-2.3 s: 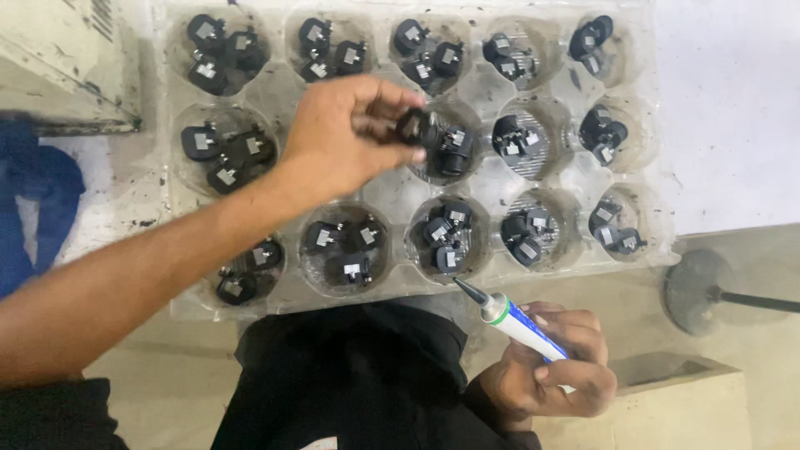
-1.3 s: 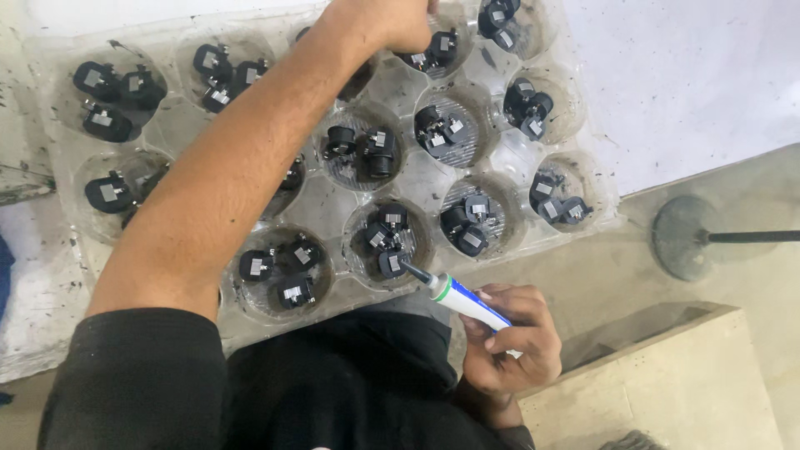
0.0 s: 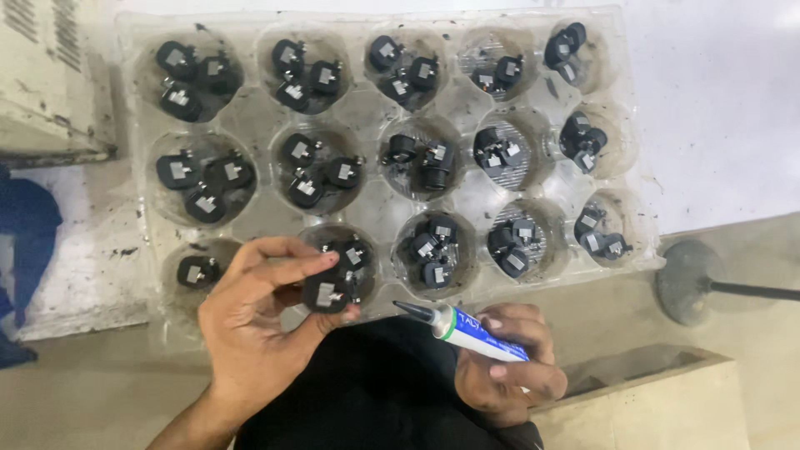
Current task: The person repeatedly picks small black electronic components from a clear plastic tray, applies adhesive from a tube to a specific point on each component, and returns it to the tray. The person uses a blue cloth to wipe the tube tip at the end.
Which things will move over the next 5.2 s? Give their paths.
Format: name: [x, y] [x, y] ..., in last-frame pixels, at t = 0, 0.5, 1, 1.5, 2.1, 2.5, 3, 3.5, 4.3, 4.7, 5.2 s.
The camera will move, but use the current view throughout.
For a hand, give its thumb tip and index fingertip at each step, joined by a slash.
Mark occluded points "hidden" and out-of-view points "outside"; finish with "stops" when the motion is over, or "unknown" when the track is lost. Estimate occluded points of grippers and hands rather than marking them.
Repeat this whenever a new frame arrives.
adhesive tube: [470, 333] [436, 342] [428, 336] [423, 333] [423, 335] [424, 330] [424, 326] [433, 326] [530, 345] [534, 334] [528, 329]
small black component: [326, 294] [335, 289] [337, 289] [334, 283] [343, 286] [343, 292] [348, 295] [351, 297] [493, 28] [491, 33] [488, 38]
left hand: [351, 303]/[332, 257] [324, 311]/[327, 261] [336, 314]/[335, 257] [335, 309]/[333, 252] [346, 313]/[346, 259] [338, 315]/[348, 266] [336, 316]/[350, 272] [334, 311]/[355, 268] [476, 33]/[492, 17] [478, 32]/[484, 30] [497, 91]/[494, 55]
right hand: [473, 330]/[508, 363] [444, 335]/[467, 371] [448, 333]/[458, 368] [437, 330]/[453, 365] [431, 330]/[454, 367] [427, 323]/[451, 362] [432, 320]/[451, 365] [433, 321]/[462, 369] [530, 350]/[556, 382] [533, 342]/[557, 370] [528, 337]/[553, 366]

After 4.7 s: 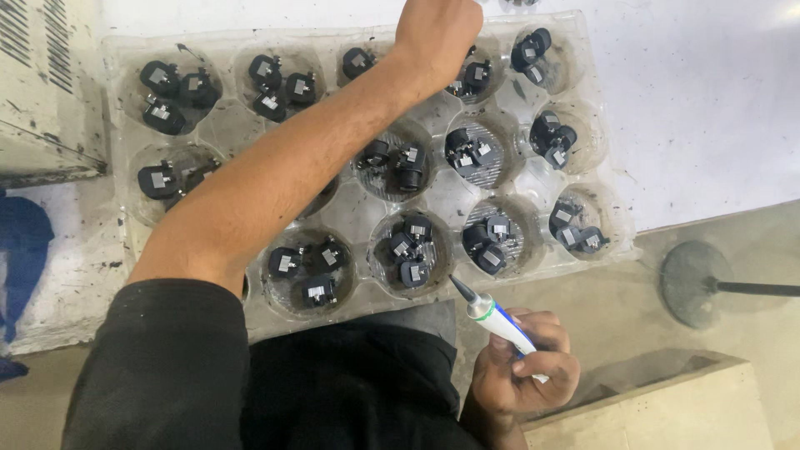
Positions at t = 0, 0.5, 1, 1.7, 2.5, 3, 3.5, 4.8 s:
adhesive tube: [502, 324] [497, 319] [492, 323] [387, 331] [370, 322] [370, 325] [402, 330] [430, 320]
small black component: [456, 86] hidden hidden [258, 291] [277, 285] [276, 284] [297, 291] [300, 296]
left hand: [445, 41]/[450, 38] [466, 94]/[460, 61] [410, 146]/[430, 130] [268, 304]/[247, 256] [275, 309]/[268, 257] [276, 308]/[266, 257] [297, 316]/[290, 266] [298, 320]/[299, 265]
right hand: [501, 330]/[526, 358] [497, 326]/[523, 354] [483, 324]/[520, 349] [391, 323]/[424, 343] [384, 313]/[399, 344] [378, 312]/[397, 348] [413, 323]/[436, 353] [421, 306]/[459, 341]

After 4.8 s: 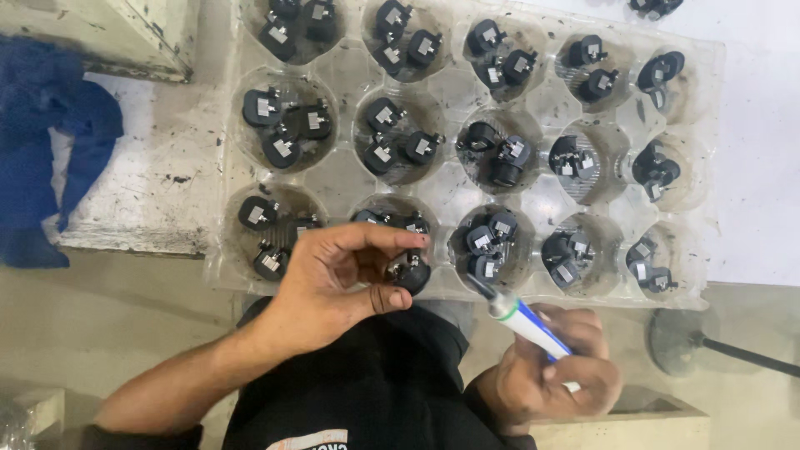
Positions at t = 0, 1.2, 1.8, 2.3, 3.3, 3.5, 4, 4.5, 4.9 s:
adhesive tube: [530, 328] [575, 337] [556, 320] [556, 311] [460, 313] [461, 314] [458, 316] stops
small black component: [409, 271] hidden [571, 75] stops
small black component: [480, 138] [480, 138] [485, 136] [431, 213] [373, 253] [378, 255] stops
left hand: [408, 296]/[420, 241] [584, 92]/[578, 41] [480, 146]/[510, 128] [439, 231]/[443, 195] [379, 278]/[372, 219] [371, 269]/[379, 226] stops
right hand: [525, 312]/[557, 356] [570, 336]/[595, 375] [554, 322]/[577, 358] [549, 314]/[569, 348] [467, 311]/[491, 341] [465, 313]/[489, 345] [474, 312]/[483, 350] [476, 314]/[489, 352] [476, 314]/[489, 355]

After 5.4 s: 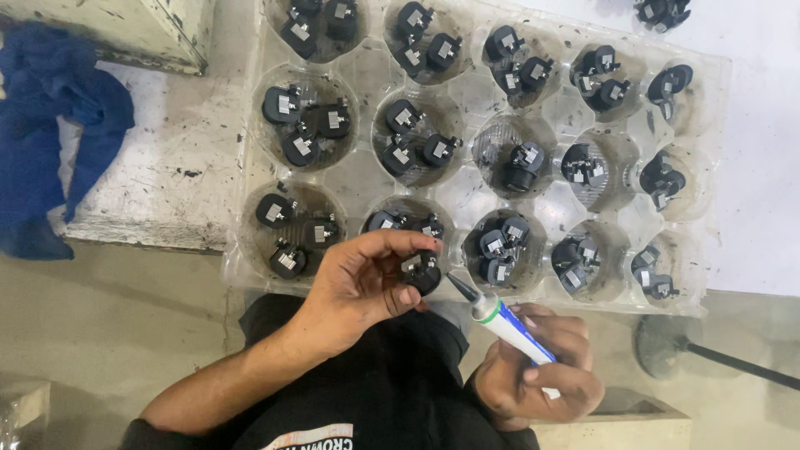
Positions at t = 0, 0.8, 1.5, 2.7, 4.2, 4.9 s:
adhesive tube: [510, 329] [494, 324] [579, 345] [583, 337] [506, 319] [494, 318]
small black component: [421, 273] [422, 276] [477, 193] hidden [499, 137] [499, 137]
small black component: [520, 179] [520, 179] [520, 179] hidden [423, 256] [421, 256]
left hand: [417, 294]/[430, 246] [413, 297]/[433, 254] [474, 226]/[489, 175] [526, 174]/[526, 177] [421, 269]/[435, 226] [415, 276]/[437, 227]
right hand: [511, 369]/[545, 358] [505, 315]/[518, 362] [584, 341]/[608, 379] [586, 338]/[603, 376] [515, 320]/[544, 350] [510, 319]/[523, 353]

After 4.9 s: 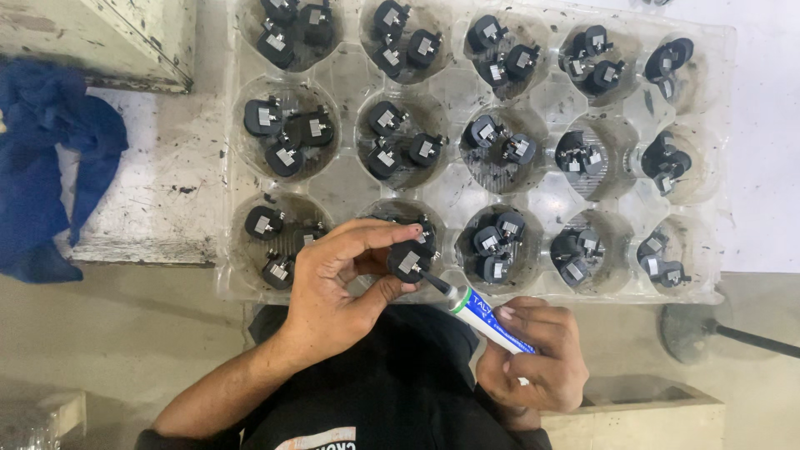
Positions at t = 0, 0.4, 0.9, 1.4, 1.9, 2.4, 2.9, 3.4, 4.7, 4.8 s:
adhesive tube: [485, 319] [488, 320] [490, 323] [504, 321] [494, 325] [491, 324] [559, 345] [588, 360] [580, 353] [580, 351]
small black component: [409, 260] [409, 261] [411, 260] [417, 277] [419, 286] [417, 283] [423, 282] [511, 167] [498, 180] [498, 180]
left hand: [401, 282]/[417, 232] [403, 282]/[418, 231] [410, 283]/[418, 232] [417, 303]/[419, 249] [414, 308]/[427, 262] [403, 302]/[424, 261] [426, 307]/[432, 248] [491, 176]/[527, 157] [526, 152]/[534, 148] [531, 148]/[541, 144]
right hand: [502, 319]/[515, 354] [507, 321]/[519, 352] [509, 319]/[523, 356] [511, 316]/[537, 355] [511, 321]/[523, 364] [507, 318]/[521, 361] [564, 333]/[593, 371] [593, 359]/[618, 397] [580, 357]/[601, 387] [582, 352]/[601, 385]

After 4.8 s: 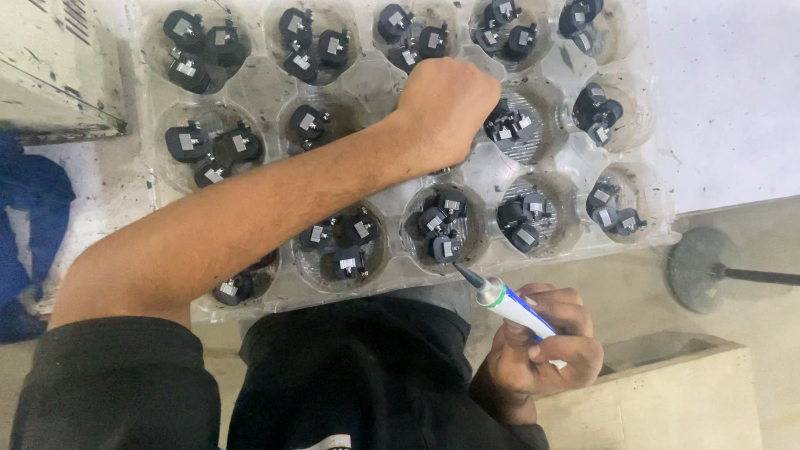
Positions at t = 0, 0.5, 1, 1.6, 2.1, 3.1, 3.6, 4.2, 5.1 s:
adhesive tube: [518, 310] [522, 298] [453, 312] [445, 305] [429, 299] [434, 301] [454, 302] [439, 291] [491, 300]
small black component: hidden [389, 244] [327, 265] [324, 256] [322, 256] [334, 256] [343, 262] [352, 266] [352, 268]
left hand: [453, 124]/[461, 118] [387, 266]/[424, 236] [346, 295]/[332, 236] [346, 272]/[330, 228] [341, 265]/[327, 222] [352, 276]/[338, 224] [354, 288]/[350, 234] [356, 287]/[360, 238] [360, 296]/[356, 241]
right hand: [516, 311]/[544, 340] [518, 305]/[548, 329] [450, 309]/[493, 324] [454, 296]/[490, 320] [438, 295]/[461, 324] [448, 287]/[471, 331] [459, 291]/[486, 323] [444, 281]/[467, 322] [493, 289]/[524, 320]

